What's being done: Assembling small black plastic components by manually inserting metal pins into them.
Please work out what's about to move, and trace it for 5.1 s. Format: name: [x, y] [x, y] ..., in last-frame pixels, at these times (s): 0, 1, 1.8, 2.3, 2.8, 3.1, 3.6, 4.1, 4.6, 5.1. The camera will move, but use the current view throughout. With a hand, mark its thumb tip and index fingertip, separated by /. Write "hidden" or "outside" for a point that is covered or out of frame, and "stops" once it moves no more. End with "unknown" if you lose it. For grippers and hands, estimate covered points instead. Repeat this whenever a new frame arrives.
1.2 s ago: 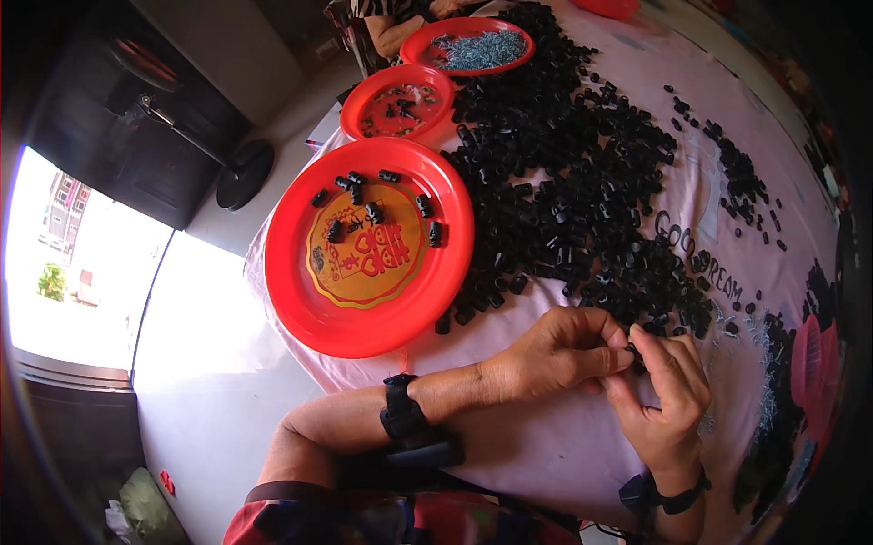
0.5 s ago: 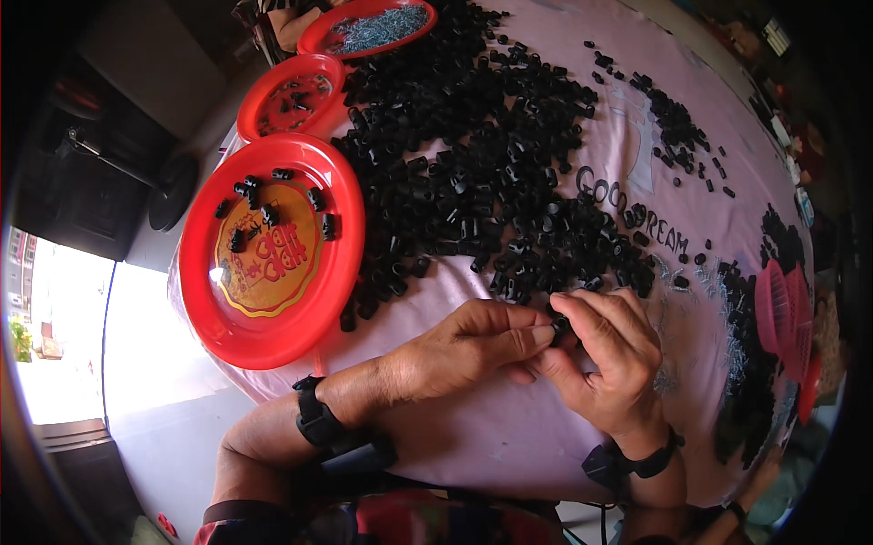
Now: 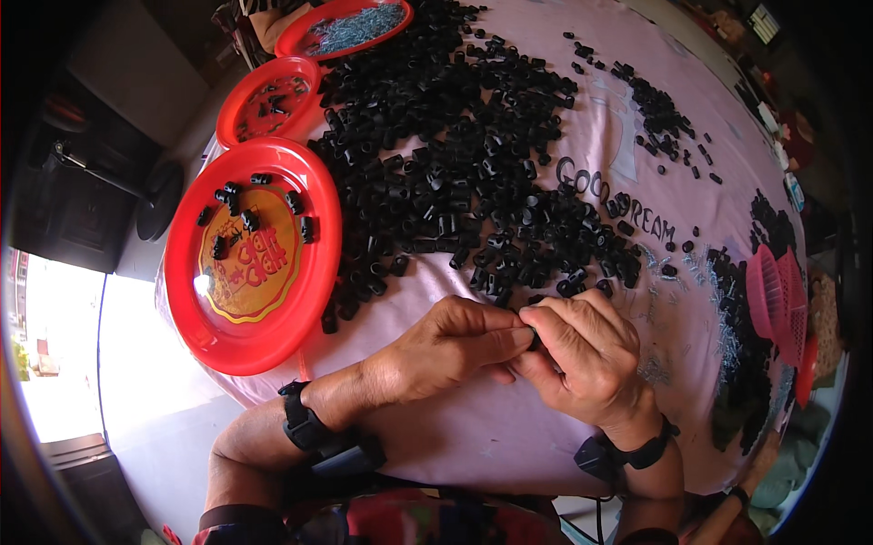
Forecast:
black plastic clip piece: [533, 338] [283, 199] [219, 246] stops
black plastic clip piece: hidden hidden hidden hidden hidden hidden hidden [509, 290] [532, 304] [529, 311]
small metal pin: hidden hidden hidden hidden hidden hidden [615, 314] [564, 300] [551, 306] [542, 309]
left hand: [525, 335]/[542, 345] [258, 200]/[296, 210] [505, 480]/[546, 430] [422, 525]/[505, 487] outside/[565, 510] [511, 324]/[518, 305] [490, 316]/[505, 287] [513, 309]/[506, 276] [522, 294]/[545, 292] [519, 317]/[538, 299]
right hand: [532, 343]/[536, 302] [570, 286]/[570, 265] [638, 350]/[651, 340] [645, 353]/[657, 344] [643, 353]/[655, 346] [645, 351]/[656, 344] [620, 321]/[615, 307] [573, 307]/[571, 292] [562, 316]/[563, 295] [552, 315]/[556, 299]

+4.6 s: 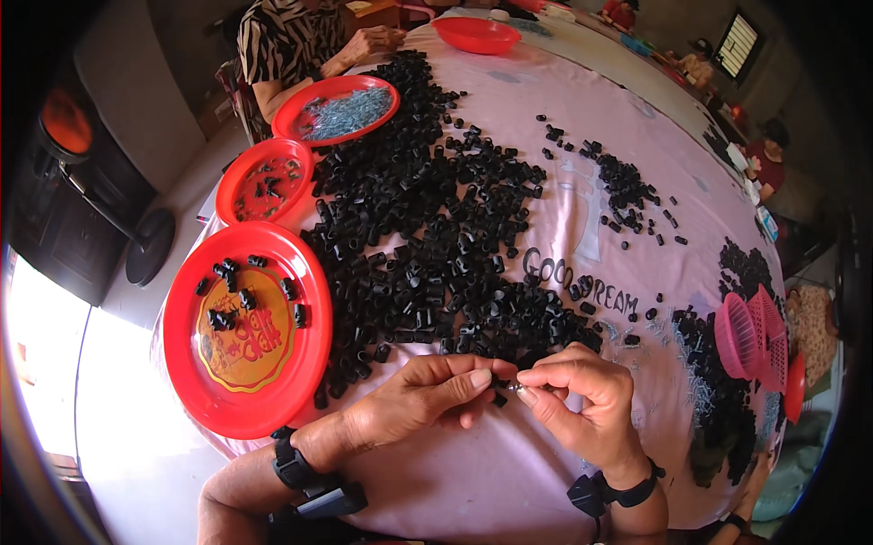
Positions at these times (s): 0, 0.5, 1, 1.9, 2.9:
black plastic clip piece: [499, 383] [497, 390] [501, 390] [482, 356] [500, 380]
black plastic clip piece: hidden hidden hidden [501, 385] [522, 378]
left hand: [489, 376]/[512, 371] [488, 395]/[506, 377] [486, 394]/[504, 381] [465, 362]/[480, 349] [491, 389]/[506, 375]

